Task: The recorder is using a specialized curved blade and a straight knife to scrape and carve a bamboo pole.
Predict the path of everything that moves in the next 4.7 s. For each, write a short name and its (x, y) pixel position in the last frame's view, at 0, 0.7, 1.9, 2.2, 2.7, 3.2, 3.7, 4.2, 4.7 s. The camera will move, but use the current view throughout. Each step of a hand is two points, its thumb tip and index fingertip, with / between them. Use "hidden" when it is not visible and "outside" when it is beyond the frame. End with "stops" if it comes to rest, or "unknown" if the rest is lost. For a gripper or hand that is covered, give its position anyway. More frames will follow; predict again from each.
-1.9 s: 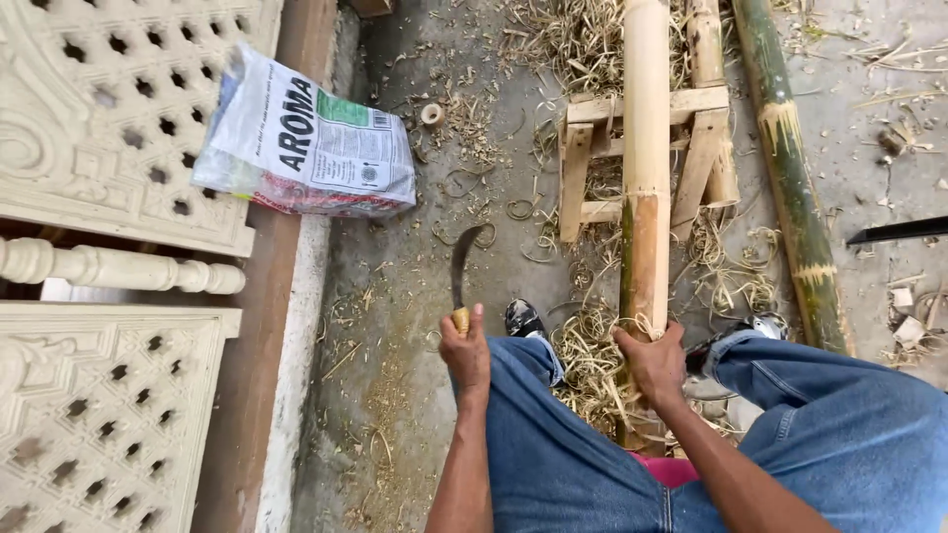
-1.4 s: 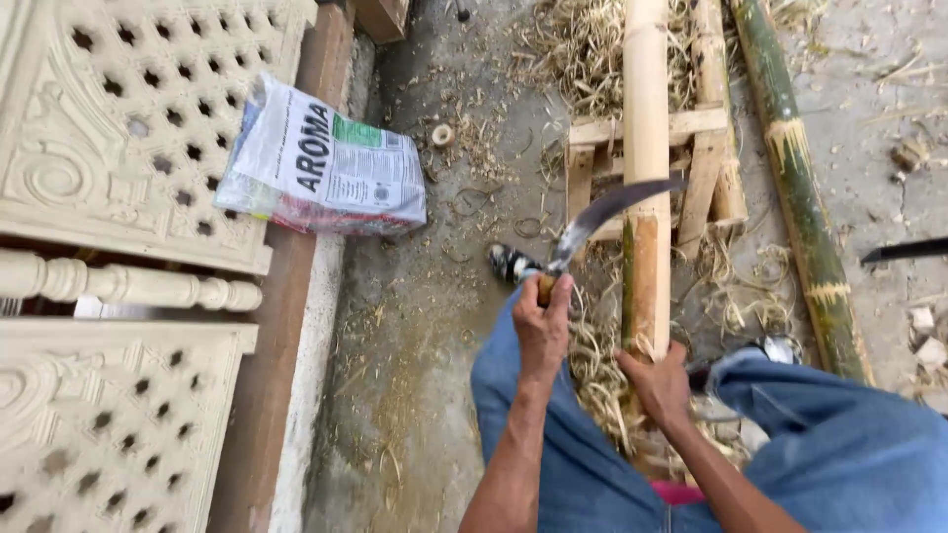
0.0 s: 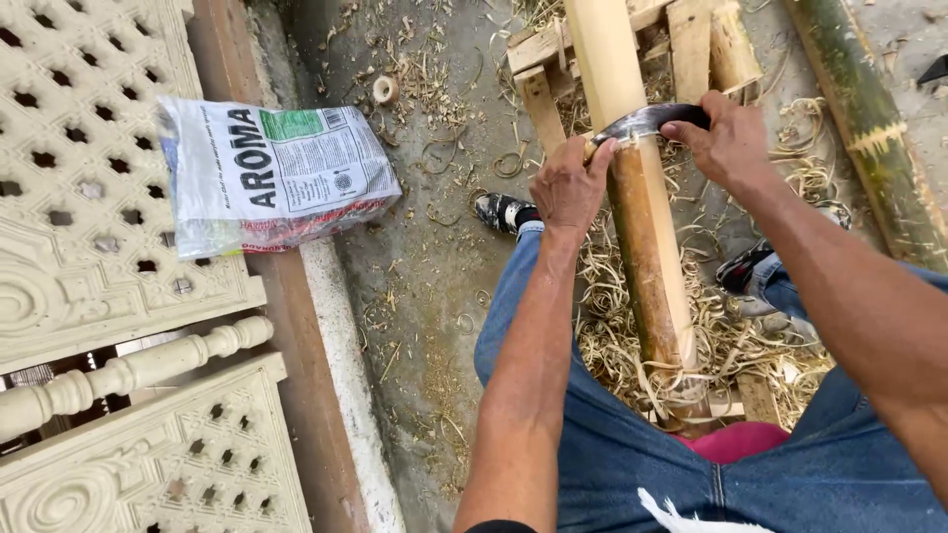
curved blade with wooden handle: (643, 121) (665, 303) (654, 218) (688, 366) (633, 107) (641, 206) (671, 397) (640, 254) (622, 99)
left hand: (613, 142)/(586, 150) (642, 315)/(611, 323) (631, 238)/(603, 239) (670, 382)/(639, 385) (606, 136)/(583, 145) (620, 225)/(594, 232) (653, 421)/(624, 406) (616, 276)/(590, 286) (596, 123)/(568, 133)
right hand: (669, 132)/(682, 132) (699, 308)/(730, 304) (671, 216)/(697, 222) (717, 369)/(753, 374) (653, 111)/(663, 107) (668, 202)/(668, 208) (712, 394)/(717, 387) (681, 222)/(687, 203) (642, 105)/(664, 106)

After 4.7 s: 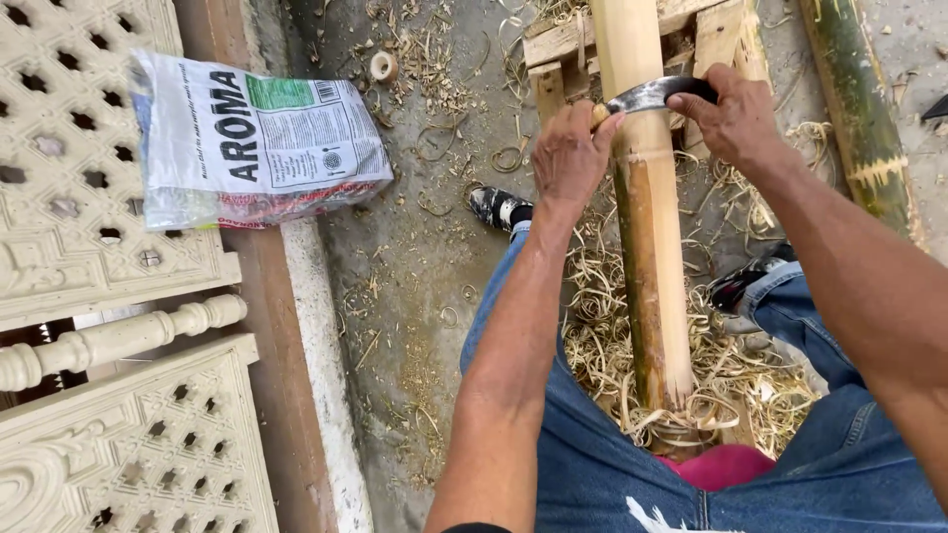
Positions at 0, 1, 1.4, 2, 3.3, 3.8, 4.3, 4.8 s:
curved blade with wooden handle: (652, 93) (667, 338) (638, 82) (672, 253) (651, 178) (659, 376) (624, 109) (649, 266)
left hand: (624, 117)/(592, 125) (643, 355)/(621, 350) (614, 101)/(590, 107) (641, 266)/(614, 263) (624, 196)/(602, 191) (630, 387)/(613, 375) (605, 128)/(582, 127) (623, 279)/(604, 269)
right hand: (672, 102)/(693, 104) (709, 349)/(720, 349) (667, 94)/(683, 85) (691, 255)/(716, 261) (677, 182)/(705, 182) (688, 397)/(716, 404) (644, 117)/(660, 95) (671, 266)/(698, 272)

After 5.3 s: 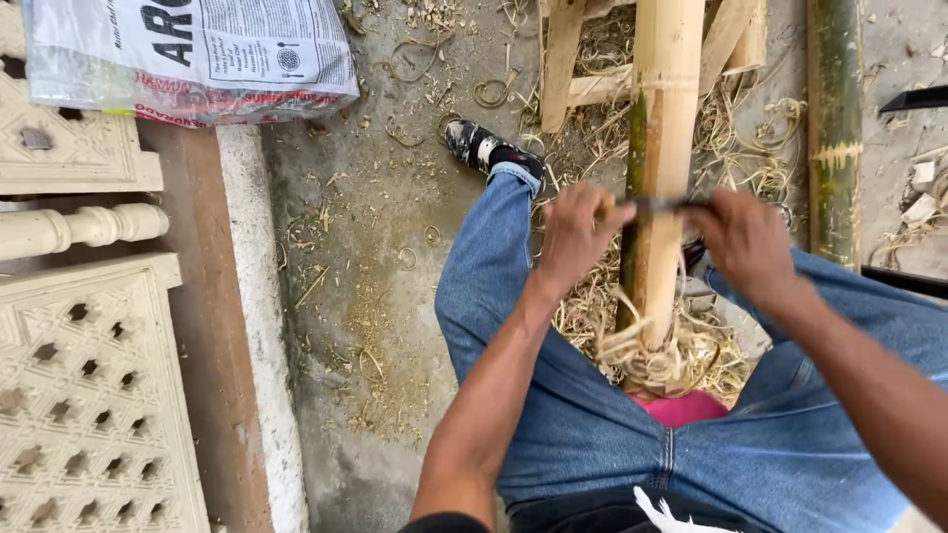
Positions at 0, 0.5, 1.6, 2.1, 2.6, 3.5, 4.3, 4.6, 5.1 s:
curved blade with wooden handle: (659, 206) (676, 76) (658, 43) (655, 124) (631, 307) (671, 124) (683, 99) (706, 44) (673, 322)
left hand: (633, 217)/(610, 212) (647, 89)/(621, 99) (632, 65)/(613, 71) (625, 140)/(606, 135) (602, 317)/(587, 305) (640, 142)/(613, 143) (653, 120)/(623, 112) (668, 66)/(634, 69) (645, 331)/(626, 320)
right hand: (686, 212)/(698, 219) (709, 77)/(732, 82) (692, 53)/(720, 60) (680, 134)/(710, 146) (656, 324)/(685, 330) (706, 124)/(725, 133) (718, 99)/(713, 105) (734, 55)/(745, 54) (700, 333)/(728, 341)

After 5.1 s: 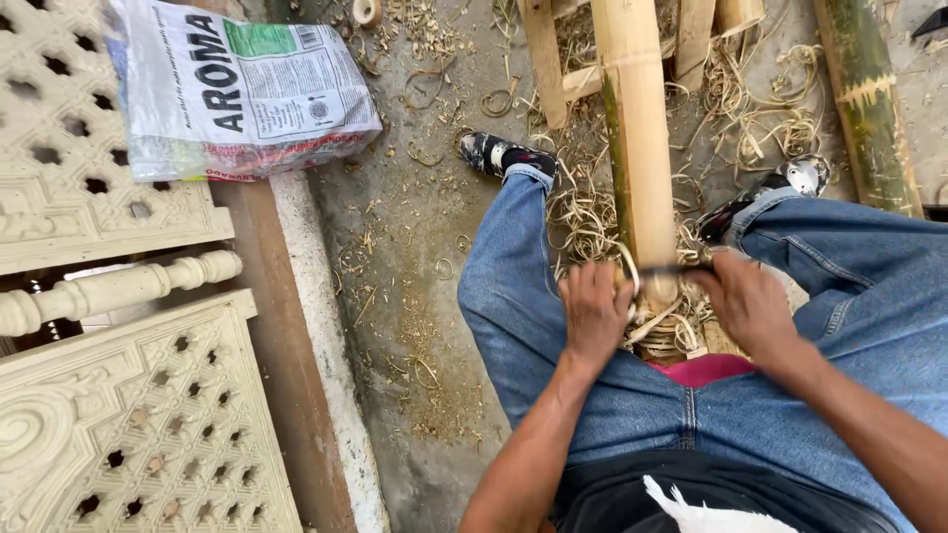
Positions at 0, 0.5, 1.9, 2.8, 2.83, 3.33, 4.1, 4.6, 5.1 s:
curved blade with wooden handle: (662, 271) (540, 200) (652, 112) (655, 26) (654, 30) (663, 186) (665, 89) (677, 293) outside
left hand: (634, 282)/(615, 275) (550, 286)/(539, 297) (609, 137)/(585, 163) (626, 47)/(597, 64) (626, 48)/(596, 66) (641, 171)/(607, 183) (636, 110)/(604, 104) (656, 310)/(634, 295) (611, 17)/(585, 23)
right hand: (691, 278)/(721, 282) (753, 231)/(756, 238) (691, 92)/(704, 74) (679, 38)/(701, 37) (679, 38)/(702, 37) (707, 181)/(706, 166) (688, 100)/(703, 102) (708, 315)/(727, 312) (660, 2)/(668, 7)

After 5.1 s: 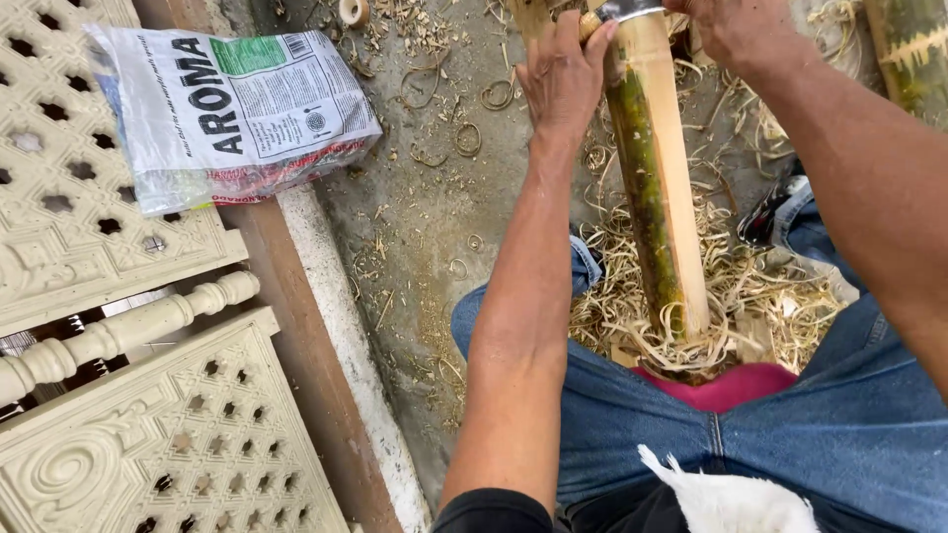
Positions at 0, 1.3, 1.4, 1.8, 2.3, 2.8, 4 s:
curved blade with wooden handle: (634, 6) (638, 6) (638, 27) (669, 159) (655, 257) (636, 45) (612, 27)
left hand: (612, 32)/(584, 39) (611, 37)/(586, 43) (612, 50)/(589, 59) (640, 185)/(612, 177) (630, 273)/(613, 268) (609, 78)/(586, 91) (584, 62)/(568, 77)
right hand: (666, 9)/(676, 12) (661, 10)/outside (658, 28)/(672, 6) (690, 162)/(716, 167) (691, 259)/(707, 261) (664, 48)/(691, 39) (636, 29)/(664, 21)

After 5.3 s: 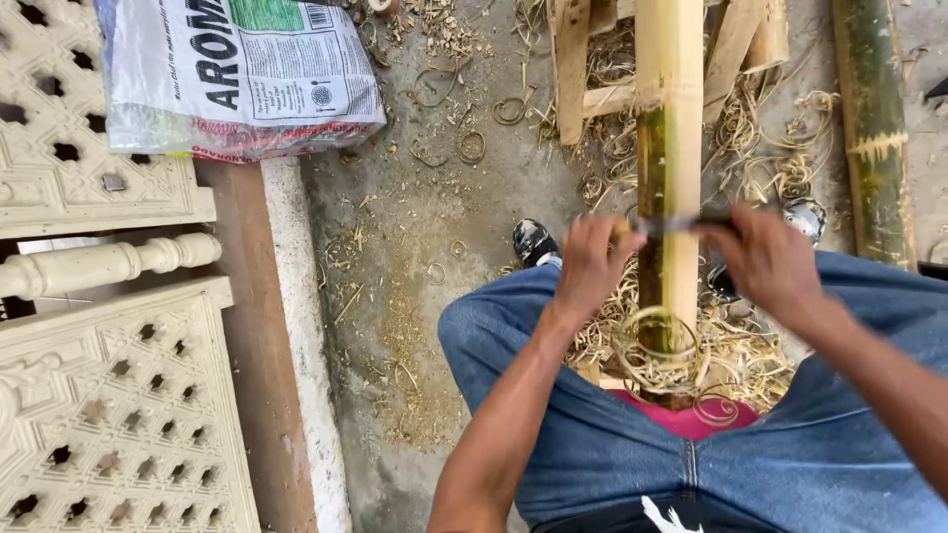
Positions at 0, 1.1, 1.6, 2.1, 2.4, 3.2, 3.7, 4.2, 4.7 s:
curved blade with wooden handle: (671, 224) (704, 226) (699, 173) outside (723, 66) (687, 380) (699, 360) (716, 348) (732, 348)
left hand: (643, 241)/(626, 239) (675, 247)/(649, 233) (676, 190)/(650, 190) outside (690, 89)/(658, 91) (665, 405)/(643, 396) (681, 389)/(657, 383) (693, 377)/(667, 364) (708, 385)/(681, 374)
right hand: (701, 231)/(728, 237) (717, 233)/(748, 242) (732, 176)/(743, 182) outside (748, 77)/(763, 79) (712, 385)/(724, 374) (722, 363)/(740, 358) (742, 346)/(761, 340) (746, 352)/(768, 346)

